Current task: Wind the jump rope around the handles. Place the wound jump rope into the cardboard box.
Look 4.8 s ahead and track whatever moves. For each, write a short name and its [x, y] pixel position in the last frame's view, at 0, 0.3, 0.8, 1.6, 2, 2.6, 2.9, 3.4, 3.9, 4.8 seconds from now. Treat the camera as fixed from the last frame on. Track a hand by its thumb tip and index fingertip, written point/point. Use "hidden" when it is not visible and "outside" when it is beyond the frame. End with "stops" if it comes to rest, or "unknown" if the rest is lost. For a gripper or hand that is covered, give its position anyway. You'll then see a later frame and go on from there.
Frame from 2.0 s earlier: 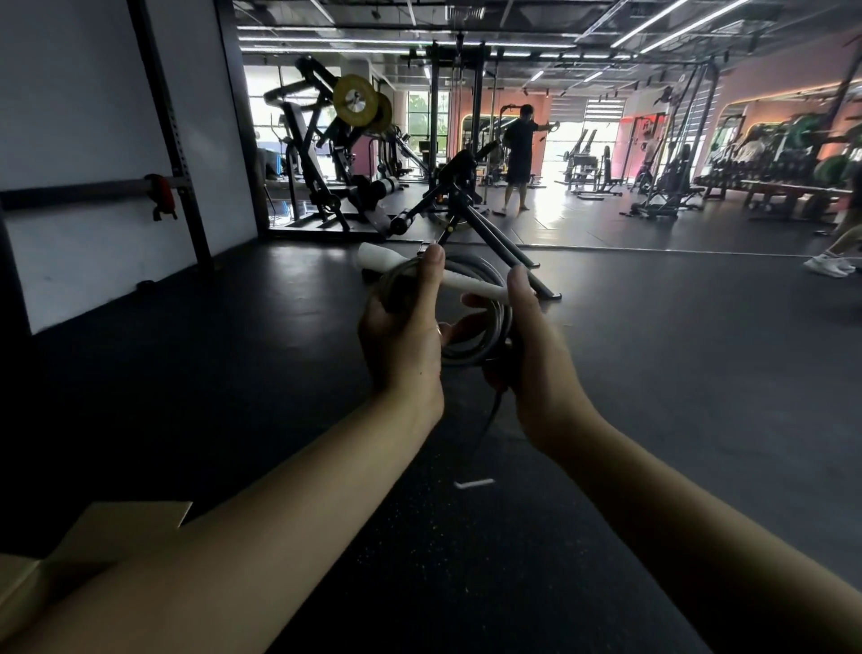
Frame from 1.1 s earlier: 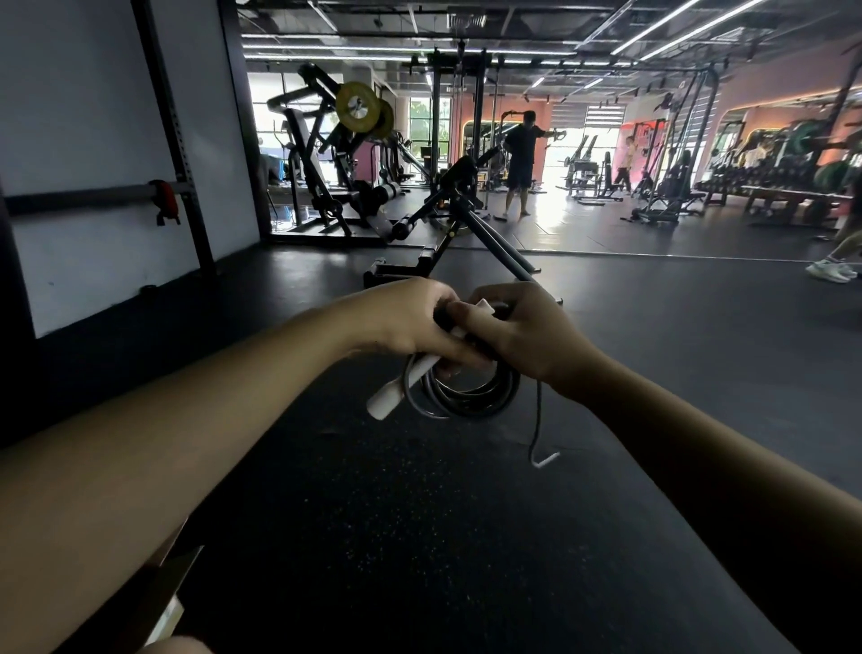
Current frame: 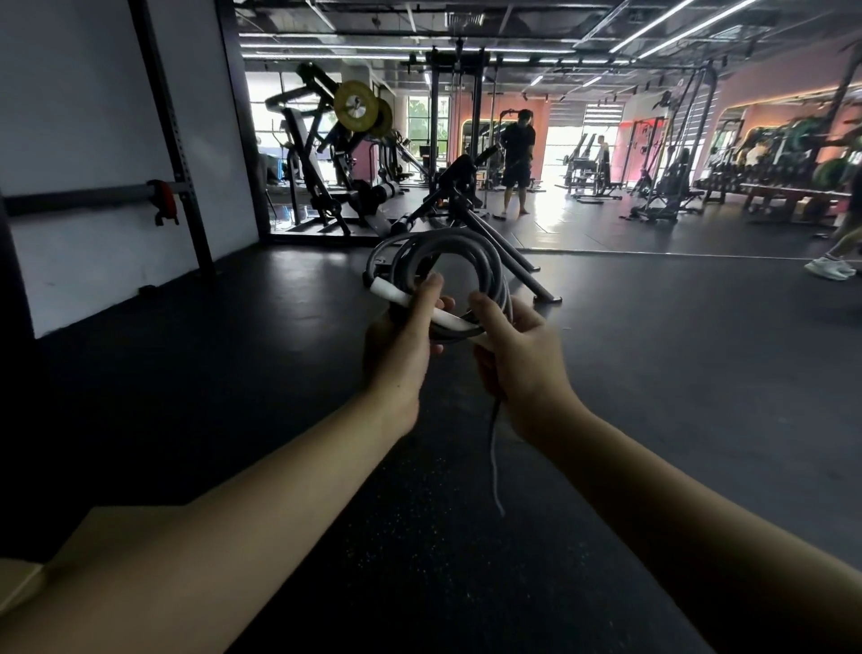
grey jump rope with white handle: [444, 286] [437, 297] [436, 363] [459, 306] [458, 325] [450, 375] [446, 312] [306, 376] [38, 512] outside
left hand: [440, 276]/[459, 300] [441, 301]/[438, 269] [485, 384]/[502, 256] [463, 265]/[448, 271] [445, 270]/[391, 247] [466, 365]/[453, 352] [447, 293]/[435, 282] [284, 336]/[286, 338] outside outside
right hand: [472, 297]/[475, 318] [473, 292]/[481, 314] [461, 324]/[473, 317] [486, 279]/[476, 304] [476, 290]/[478, 312] [438, 322]/[460, 323] [503, 260]/[485, 286] [338, 338]/[315, 350] [72, 474]/[53, 481] outside

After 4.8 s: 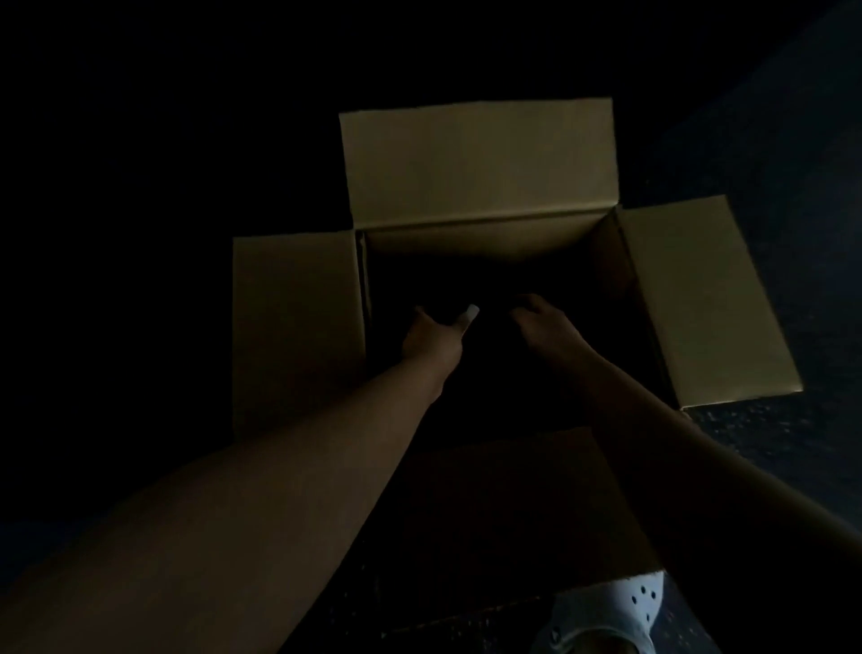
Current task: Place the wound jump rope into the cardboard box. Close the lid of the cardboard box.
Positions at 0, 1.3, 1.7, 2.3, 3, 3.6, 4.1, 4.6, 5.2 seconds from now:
grey jump rope with white handle: [482, 330] [460, 352] [460, 352] hidden hidden hidden hidden hidden hidden
brown cardboard box: [498, 337] [498, 337] [560, 376] [527, 368] [533, 376] [524, 349] [546, 346] [523, 341] [509, 330]
left hand: [476, 302]/[431, 305] [354, 268]/[251, 257] [324, 276]/[222, 260] [505, 311]/[472, 260] [488, 277]/[466, 220] [506, 199]/[478, 81] [506, 193]/[510, 164] [492, 301]/[474, 270] [487, 319]/[475, 270]
right hand: [511, 313]/[504, 305] [671, 280]/[699, 258] [695, 286]/[770, 254] [511, 313]/[568, 260] [492, 372]/[515, 283] unknown

